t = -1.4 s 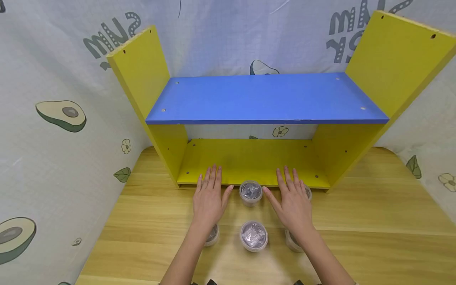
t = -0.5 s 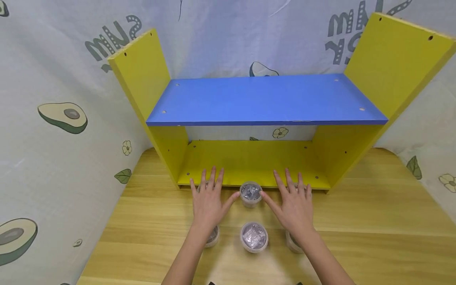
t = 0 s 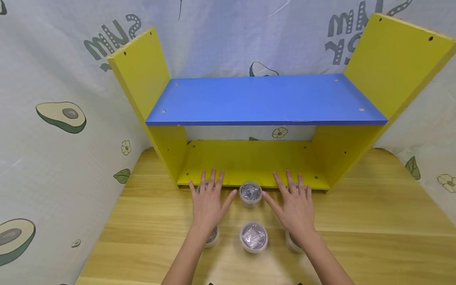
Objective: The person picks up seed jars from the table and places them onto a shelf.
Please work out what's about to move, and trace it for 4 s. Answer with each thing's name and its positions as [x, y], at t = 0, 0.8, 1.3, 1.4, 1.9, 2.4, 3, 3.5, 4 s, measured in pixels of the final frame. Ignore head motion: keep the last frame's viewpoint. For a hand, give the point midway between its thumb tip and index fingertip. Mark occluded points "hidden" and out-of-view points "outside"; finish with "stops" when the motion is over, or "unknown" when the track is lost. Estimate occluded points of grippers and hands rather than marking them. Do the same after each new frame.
left hand: [237, 182] [234, 190] [232, 216] [231, 220] [227, 226] [225, 229] [224, 232] stops
right hand: [277, 185] [298, 183] [323, 180] [327, 180] [346, 178] [355, 173] [354, 168] stops

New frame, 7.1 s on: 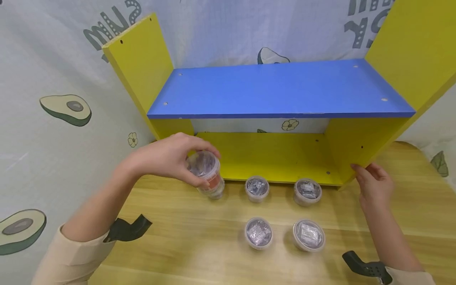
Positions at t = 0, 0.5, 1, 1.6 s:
clear seed jar with red label: [207, 171] [195, 157] [187, 125] [186, 89]
left hand: [220, 172] [211, 158] [203, 118] [202, 79]

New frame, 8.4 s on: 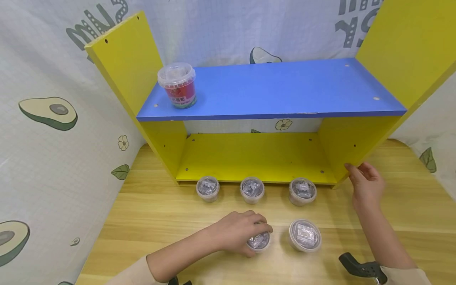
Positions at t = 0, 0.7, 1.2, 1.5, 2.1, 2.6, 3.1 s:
clear seed jar with red label: [257, 237] [257, 236] [256, 236] [254, 234] [251, 233] [248, 228] [246, 223]
left hand: [272, 245] [273, 243] [271, 245] [269, 242] [266, 240] [262, 234] [261, 229]

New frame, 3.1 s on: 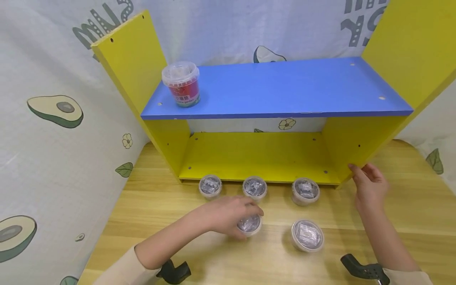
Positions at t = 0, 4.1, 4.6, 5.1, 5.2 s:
clear seed jar with red label: [249, 222] [251, 144] [250, 129] [249, 113] hidden
left hand: [263, 228] [267, 143] unknown

